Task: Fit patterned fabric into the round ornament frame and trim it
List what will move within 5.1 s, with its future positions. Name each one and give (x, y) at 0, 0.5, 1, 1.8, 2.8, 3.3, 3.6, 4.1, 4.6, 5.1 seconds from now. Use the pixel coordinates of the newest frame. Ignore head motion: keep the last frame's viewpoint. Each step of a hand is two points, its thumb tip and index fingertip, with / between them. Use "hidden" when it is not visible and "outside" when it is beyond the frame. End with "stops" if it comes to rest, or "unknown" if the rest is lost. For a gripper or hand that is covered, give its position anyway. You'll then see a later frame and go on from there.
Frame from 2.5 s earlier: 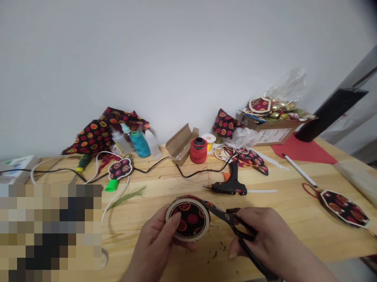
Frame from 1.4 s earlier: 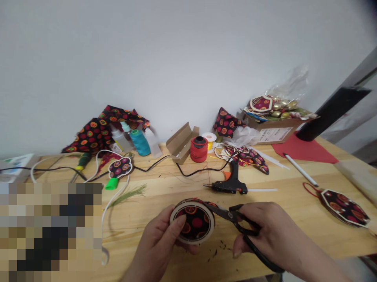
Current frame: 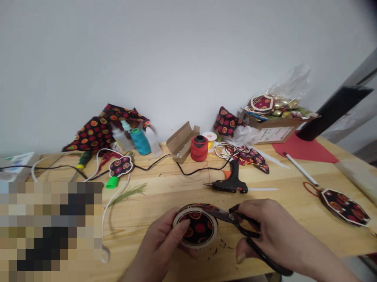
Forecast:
round wooden ornament frame with patterned fabric: (195, 226) (195, 227) (194, 224) (201, 233) (202, 234) (208, 240) (208, 244) (208, 245) (202, 225) (194, 223)
large black scissors: (240, 222) (240, 223) (240, 218) (250, 200) (273, 226) (235, 225) (232, 230) (235, 223) (244, 208) (236, 213)
left hand: (192, 220)/(200, 218) (193, 220)/(201, 217) (190, 217)/(198, 214) (199, 226)/(207, 223) (200, 226)/(209, 225) (208, 236)/(219, 246) (211, 246)/(216, 253) (208, 234)/(216, 238) (195, 217)/(199, 211) (185, 212)/(190, 208)
right hand: (231, 253)/(248, 235) (233, 246)/(251, 242) (230, 229)/(251, 230) (223, 225)/(233, 221) (234, 240)/(249, 237) (216, 240)/(223, 233) (223, 239)/(229, 244) (218, 235)/(230, 235) (217, 220)/(229, 221) (209, 220)/(222, 222)

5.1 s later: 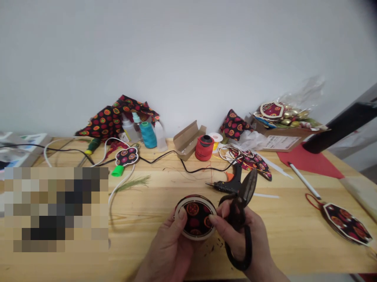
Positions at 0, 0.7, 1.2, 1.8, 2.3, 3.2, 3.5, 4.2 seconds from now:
round wooden ornament frame with patterned fabric: (196, 218) (189, 223) (189, 223) (192, 228) (196, 234) (197, 236) stops
large black scissors: (238, 213) (231, 224) (232, 226) (238, 231) (237, 234) (242, 233) stops
left hand: (188, 206)/(193, 203) (189, 209)/(190, 209) (191, 209)/(189, 209) (200, 217)/(200, 212) (205, 225)/(205, 217) (208, 228)/(208, 222) (209, 229)/(208, 223) (211, 232)/(212, 228)
right hand: (210, 217)/(223, 220) (204, 225)/(214, 231) (205, 227)/(214, 233) (228, 271)/(242, 243) (229, 262)/(239, 243) (236, 255)/(250, 239) (237, 249)/(254, 239) (235, 259)/(250, 238)

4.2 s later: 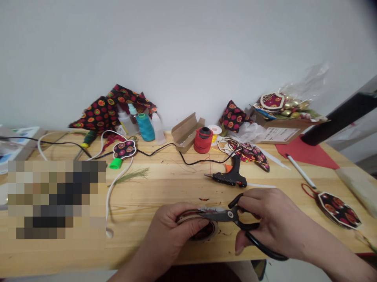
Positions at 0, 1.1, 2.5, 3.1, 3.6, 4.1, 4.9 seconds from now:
round wooden ornament frame with patterned fabric: (197, 225) (199, 227) (199, 228) (200, 231) (198, 228) (183, 212) (183, 210)
large black scissors: (239, 219) (238, 221) (234, 218) (233, 220) (235, 210) (232, 214) (224, 214)
left hand: (209, 219)/(211, 216) (212, 224)/(215, 221) (214, 227)/(218, 228) (215, 230)/(218, 233) (211, 226)/(216, 224) (186, 195)/(185, 194) (187, 195)/(186, 193)
right hand: (232, 243)/(247, 225) (234, 249)/(251, 226) (234, 241)/(248, 220) (235, 241)/(245, 221) (230, 223)/(248, 220) (220, 234)/(239, 231) (210, 226)/(236, 230)

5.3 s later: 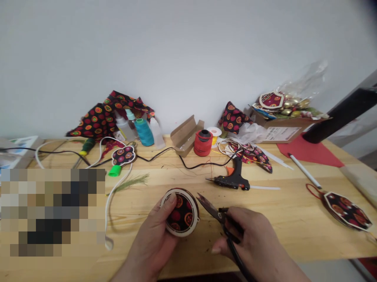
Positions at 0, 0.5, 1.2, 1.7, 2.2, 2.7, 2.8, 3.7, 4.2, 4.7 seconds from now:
round wooden ornament frame with patterned fabric: (179, 212) (171, 208) (169, 208) (163, 203) (195, 225) (198, 227) (199, 227) (202, 219) stops
large black scissors: (226, 225) (298, 207) (300, 194) stops
left hand: (177, 198)/(177, 194) (173, 196)/(171, 191) (173, 194)/(170, 191) (168, 188)/(164, 186) (203, 208)/(203, 205) (207, 213)/(210, 210) (207, 213)/(209, 209) (193, 205)/(200, 200) (193, 198)/(200, 199) (196, 233)/(188, 199)
right hand: (210, 242)/(235, 237) (288, 213)/(295, 212) (297, 192)/(290, 189) (200, 254)/(190, 245) (211, 216)/(207, 209) (213, 214)/(211, 218) (215, 214)/(213, 218) (214, 207)/(213, 217) (219, 209)/(219, 214) (215, 239)/(209, 194)

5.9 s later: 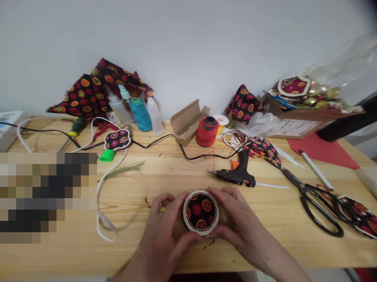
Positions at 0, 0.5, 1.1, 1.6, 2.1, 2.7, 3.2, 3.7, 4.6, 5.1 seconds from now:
left hand: (192, 227)/(186, 194) (192, 225)/(189, 194) (194, 229)/(191, 197) (200, 227)/(196, 195) (199, 226)/(196, 194) (199, 225)/(197, 194) (198, 226)/(197, 194) (199, 225)/(195, 193) stops
right hand: (212, 227)/(208, 189) (211, 226)/(207, 191) (211, 226)/(207, 190) (212, 225)/(208, 190) (214, 208)/(201, 208) (205, 205)/(200, 211) (225, 218)/(214, 221) unknown

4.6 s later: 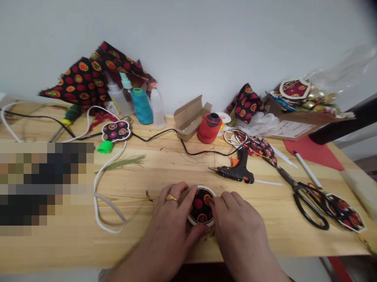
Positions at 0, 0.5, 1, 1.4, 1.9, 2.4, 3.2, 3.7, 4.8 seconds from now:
right hand: (221, 206)/(215, 212) (214, 210)/(211, 220) unknown

